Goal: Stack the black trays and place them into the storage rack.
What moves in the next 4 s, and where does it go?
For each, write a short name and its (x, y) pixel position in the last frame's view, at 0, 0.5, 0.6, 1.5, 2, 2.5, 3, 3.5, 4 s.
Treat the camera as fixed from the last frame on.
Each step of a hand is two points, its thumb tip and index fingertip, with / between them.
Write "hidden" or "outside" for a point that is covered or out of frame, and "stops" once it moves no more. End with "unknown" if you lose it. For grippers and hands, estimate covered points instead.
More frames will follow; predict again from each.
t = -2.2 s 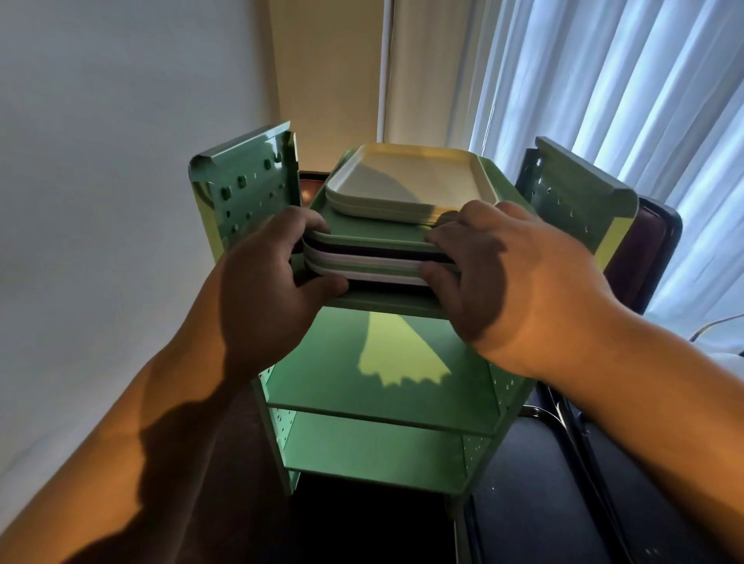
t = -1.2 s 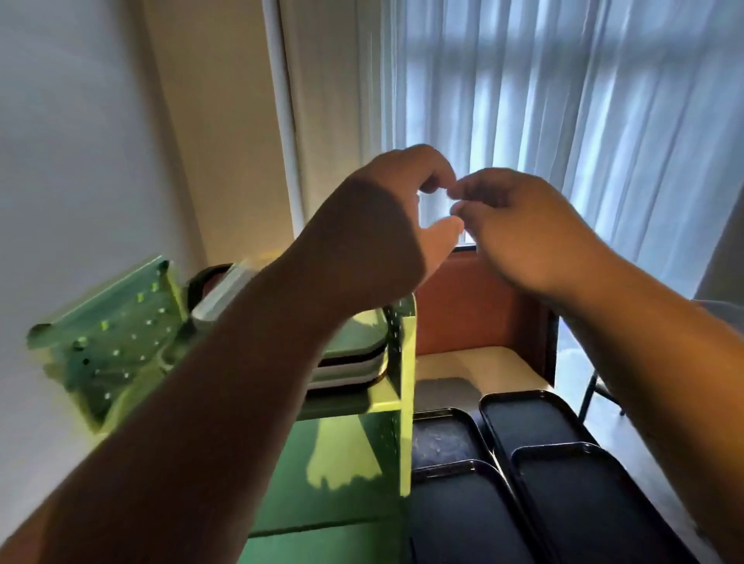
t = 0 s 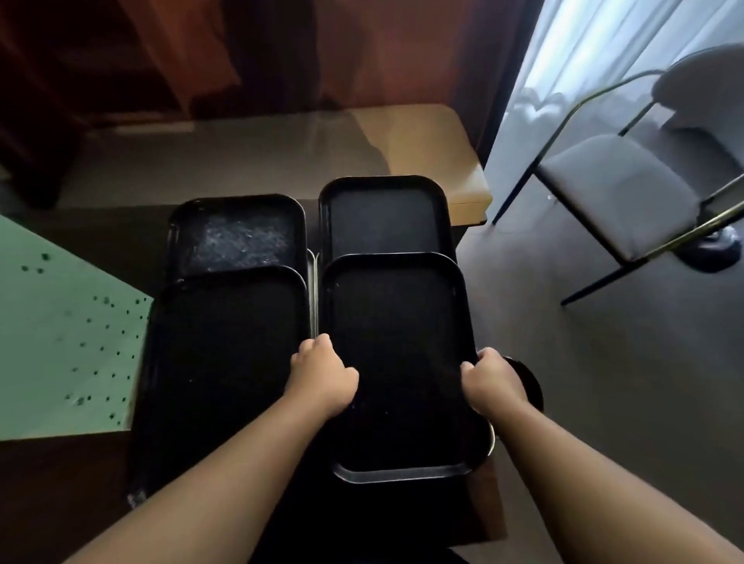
black textured tray: (401, 363) (394, 278) (392, 270) (372, 293) (242, 375) (226, 372) (224, 365) (228, 288) (229, 284)
left hand: (346, 369)/(323, 336) (336, 266)/(326, 258) (336, 253)/(325, 247) (306, 264)/(289, 255) (189, 378)/(145, 353) (174, 430)/(157, 386) (180, 431)/(171, 373) (228, 355)/(205, 324) (222, 392)/(222, 342)
right hand: (470, 363)/(477, 361) (460, 283)/(459, 288) (457, 272)/(452, 273) (437, 293)/(437, 294) (318, 369)/(315, 367) (295, 372)/(307, 359) (297, 344)/(302, 352) (294, 271)/(298, 275) (289, 285)/(295, 283)

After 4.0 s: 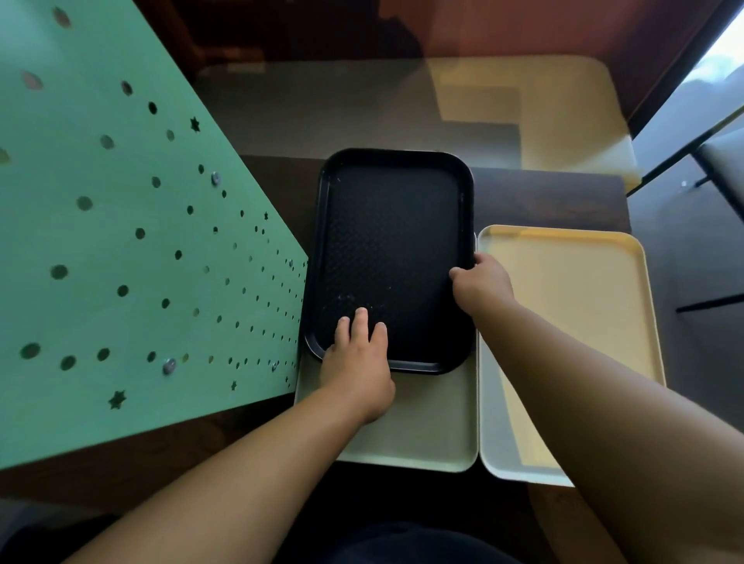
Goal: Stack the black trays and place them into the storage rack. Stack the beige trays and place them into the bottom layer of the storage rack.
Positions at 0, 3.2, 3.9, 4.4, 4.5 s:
black textured tray: (393, 256) outside outside stops
left hand: (383, 370)/(380, 317) outside outside (456, 477)/(467, 435) (480, 445)/(487, 407)
right hand: (458, 266)/(458, 263) outside outside (534, 420)/(569, 385) (578, 425)/(618, 397)

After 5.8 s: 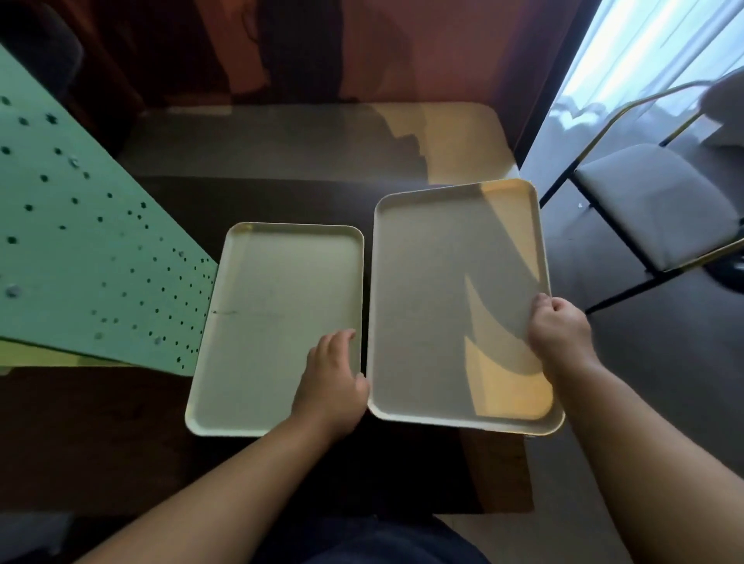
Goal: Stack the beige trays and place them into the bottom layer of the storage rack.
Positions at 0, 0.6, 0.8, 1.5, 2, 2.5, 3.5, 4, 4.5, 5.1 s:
beige tray: (462, 305) (293, 342) (288, 337) (284, 347) (270, 344) (219, 311) hidden hidden outside (38, 353)
greenish beige tray: (282, 323) (282, 323) (282, 323) (270, 373) (256, 426) (191, 382) hidden hidden hidden hidden
left hand: (358, 374)/(350, 332) (187, 426)/(201, 391) (180, 421)/(193, 386) (164, 430)/(169, 414) (101, 412)/(77, 450) (22, 465)/outside unknown
right hand: (542, 291)/(527, 312) (364, 348)/(349, 341) (358, 347)/(360, 336) (355, 384)/(358, 379) (371, 367)/(373, 364) (337, 284)/(291, 326) unknown

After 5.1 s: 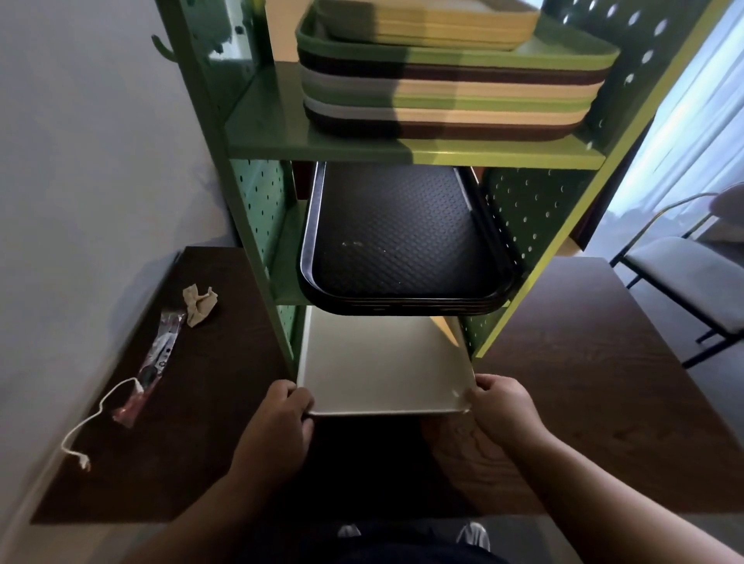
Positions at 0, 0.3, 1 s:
right hand: (471, 393)/(456, 391) (482, 397)/(478, 402) (463, 372)/(454, 395)

